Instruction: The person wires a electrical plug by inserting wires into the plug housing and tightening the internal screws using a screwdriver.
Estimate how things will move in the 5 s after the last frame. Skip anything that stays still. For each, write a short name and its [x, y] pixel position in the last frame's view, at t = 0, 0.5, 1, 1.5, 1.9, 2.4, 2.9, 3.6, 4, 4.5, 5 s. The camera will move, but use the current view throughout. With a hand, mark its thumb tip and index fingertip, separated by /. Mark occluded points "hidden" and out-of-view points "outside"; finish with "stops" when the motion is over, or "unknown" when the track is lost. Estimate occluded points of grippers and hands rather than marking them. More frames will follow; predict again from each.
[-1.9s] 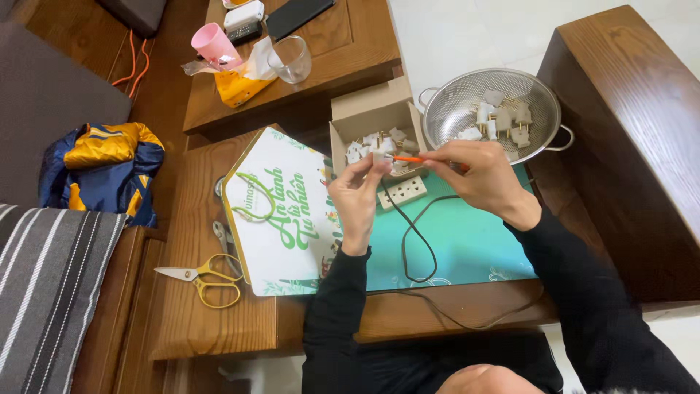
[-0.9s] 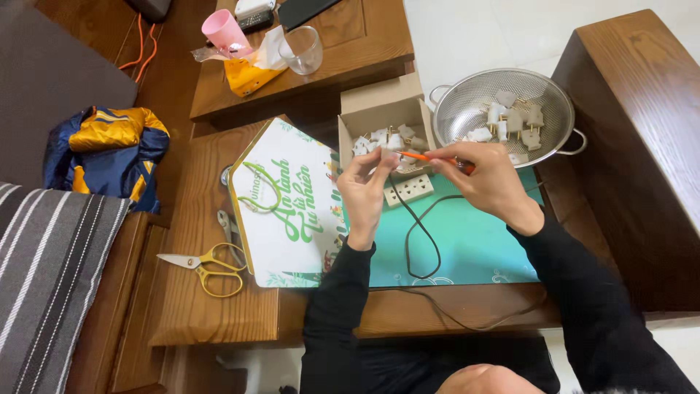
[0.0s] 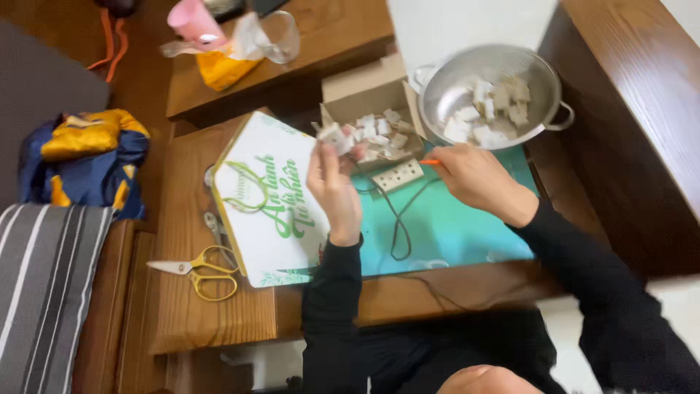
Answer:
white plug with black cord: [335, 138] [316, 143] [310, 143] [348, 142] [370, 141] [374, 144] [376, 143] [394, 153] [398, 158] [394, 154] [397, 160]
orange screwdriver: [434, 163] [512, 172] [545, 200] [452, 166] [436, 158] [444, 178] hidden hidden hidden hidden hidden
left hand: [325, 145]/[328, 129] [307, 152]/[308, 133] [307, 154]/[305, 134] [340, 143]/[348, 125] [361, 143]/[373, 128] [373, 147]/[379, 134] [373, 145]/[371, 122] [400, 152]/[395, 142] [392, 151]/[390, 143] [378, 145]/[379, 130] [382, 148]/[388, 149]
right hand: [437, 165]/[434, 163] [532, 179]/[527, 173] [572, 207]/[570, 218] [465, 169]/[459, 160] [457, 164]/[446, 155] [460, 172]/[451, 169] [443, 170]/[433, 166] [403, 167]/[407, 176] [401, 169]/[401, 171] [407, 166]/[400, 155] [406, 169]/[398, 155]

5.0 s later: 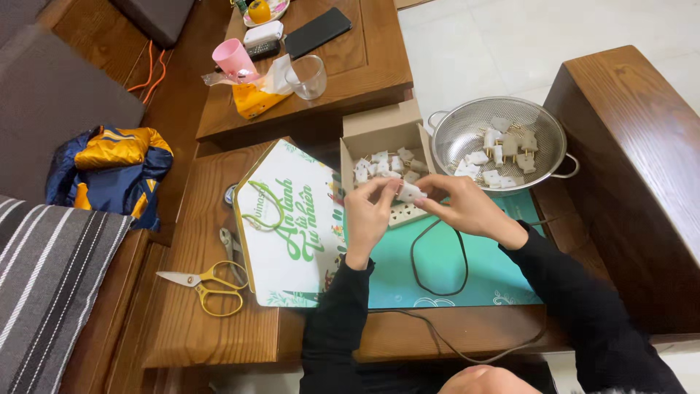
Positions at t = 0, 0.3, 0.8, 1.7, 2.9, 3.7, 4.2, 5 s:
white plug with black cord: [410, 193] [412, 186] [409, 177] [403, 176] [410, 173] stops
left hand: [397, 181]/[402, 182] [391, 174]/[399, 167] [415, 180]/[423, 193] [419, 181]/[416, 172] [412, 183]/[414, 164] [414, 183]/[404, 160] [414, 183]/[406, 167] [413, 182]/[414, 170]
right hand: [418, 202]/[411, 189] [420, 198]/[412, 184] [418, 189]/[414, 183] [414, 195]/[410, 197] [420, 184]/[417, 170] [421, 182]/[411, 164] [419, 194]/[413, 162] [420, 195]/[415, 163]

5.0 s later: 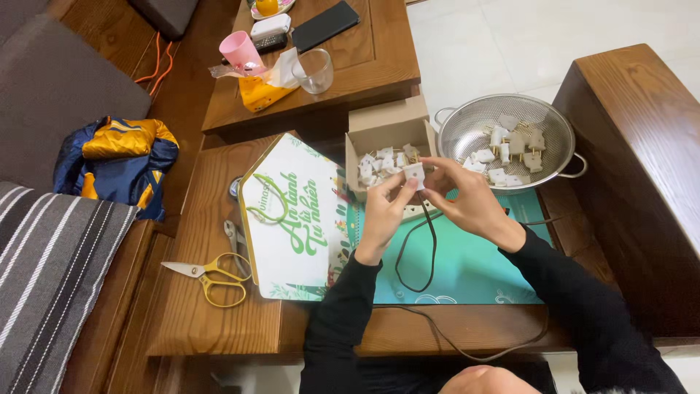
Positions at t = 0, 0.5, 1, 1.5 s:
left hand: [419, 179]/[420, 167] [418, 179]/[419, 172] [427, 186]/[425, 168] [420, 184]/[408, 155]
right hand: [425, 192]/[421, 160] [425, 194]/[418, 164] [425, 186]/[427, 168] [437, 169]/[428, 166]

